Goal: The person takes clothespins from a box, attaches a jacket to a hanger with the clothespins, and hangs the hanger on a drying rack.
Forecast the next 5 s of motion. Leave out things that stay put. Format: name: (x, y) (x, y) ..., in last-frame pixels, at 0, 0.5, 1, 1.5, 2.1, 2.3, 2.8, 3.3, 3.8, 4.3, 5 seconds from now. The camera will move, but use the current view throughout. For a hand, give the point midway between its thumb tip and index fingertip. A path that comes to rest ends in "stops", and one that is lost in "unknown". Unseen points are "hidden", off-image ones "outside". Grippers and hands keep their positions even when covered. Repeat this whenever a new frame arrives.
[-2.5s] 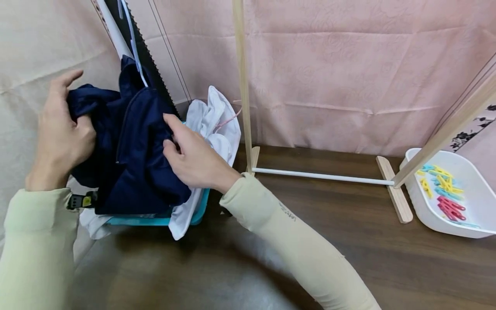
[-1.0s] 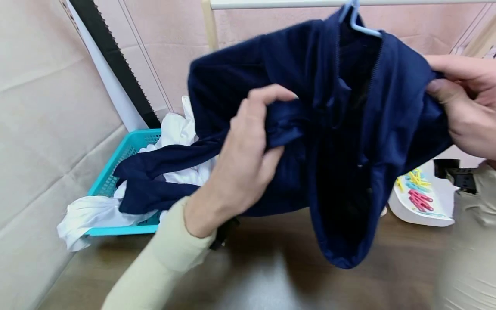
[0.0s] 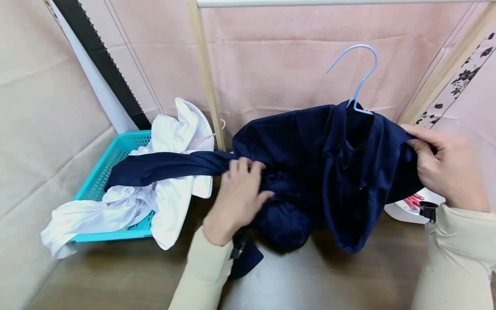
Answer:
navy blue hooded jacket: (322, 171) (312, 173) (311, 175) (319, 164) (315, 166) (315, 170) (309, 177) (311, 180) (314, 183) (312, 190) (312, 187)
light blue hanger: (359, 90) (348, 99) (353, 97) (367, 84) (359, 85) (351, 90) (339, 99) (336, 104) (339, 110) (333, 118) (348, 113)
left hand: (263, 178) (175, 166) (172, 165) (243, 148) (247, 154) (248, 136) (243, 133) (270, 136) (261, 138) (246, 132) (256, 147)
right hand: (403, 133) (388, 139) (394, 139) (403, 133) (398, 132) (392, 135) (383, 135) (382, 138) (390, 133) (382, 150) (399, 142)

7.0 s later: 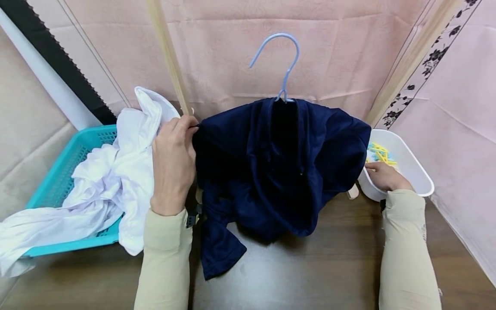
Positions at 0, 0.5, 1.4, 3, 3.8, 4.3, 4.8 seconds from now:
light blue hanger: (285, 80) (288, 81) (288, 83) (294, 87) (287, 83) stops
yellow clothespin: hidden (376, 172) (401, 145) (353, 118) (345, 113) stops
right hand: (363, 166) (372, 175) (391, 141) (374, 105) (380, 142) unknown

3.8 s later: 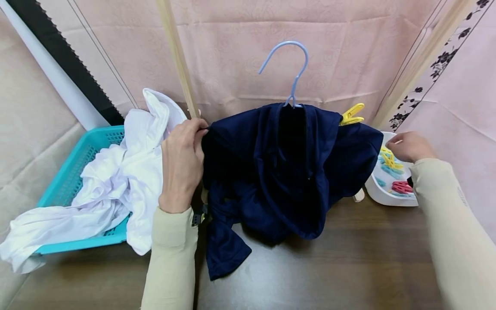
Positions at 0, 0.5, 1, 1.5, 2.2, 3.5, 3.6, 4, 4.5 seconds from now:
light blue hanger: (295, 85) (295, 85) (295, 85) (296, 85) (296, 85) (305, 87) (306, 84) (303, 87) (304, 89)
yellow clothespin: (352, 115) (351, 115) (351, 115) (351, 115) hidden (361, 119) (361, 119) (351, 124) (359, 123)
yellow clothespin: hidden hidden hidden (398, 130) (346, 113) (211, 122) stops

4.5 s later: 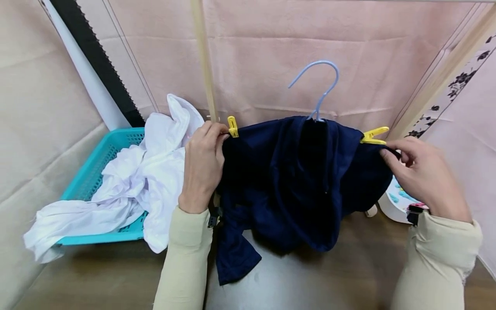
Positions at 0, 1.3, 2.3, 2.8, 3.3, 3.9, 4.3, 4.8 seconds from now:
navy blue hooded jacket: (295, 183) (308, 183) (287, 171) (297, 172) (289, 167) (273, 182) (272, 162) (261, 165)
light blue hanger: (320, 102) (324, 88) (304, 84) (292, 92) (279, 92) (273, 70) (271, 38) (259, 37)
yellow clothespin: (374, 136) (393, 146) (298, 143) (278, 152) (268, 147) (245, 129) (233, 116) (225, 100)
yellow clothespin: (233, 127) (242, 111) (293, 93) (293, 97) (285, 100) (288, 82) (305, 43) (287, 52)
left hand: (227, 130) (227, 123) (296, 167) (278, 178) (270, 174) (240, 158) (227, 145) (216, 127)
right hand: (380, 153) (394, 171) (287, 178) (270, 187) (265, 186) (291, 163) stops

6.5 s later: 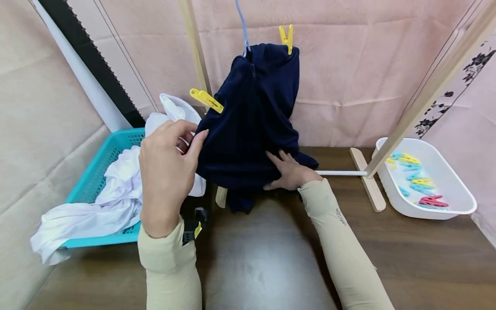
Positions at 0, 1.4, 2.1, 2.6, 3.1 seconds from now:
white jacket: (128, 181) (145, 159) (149, 171) (155, 170) (158, 170)
pink hanger: hidden (163, 116) (108, 91) (129, 87) (130, 87)
left hand: (201, 132) (172, 192) (133, 186) (133, 199) (130, 187)
right hand: (266, 163) (172, 208) (183, 200) (188, 197) (192, 189)

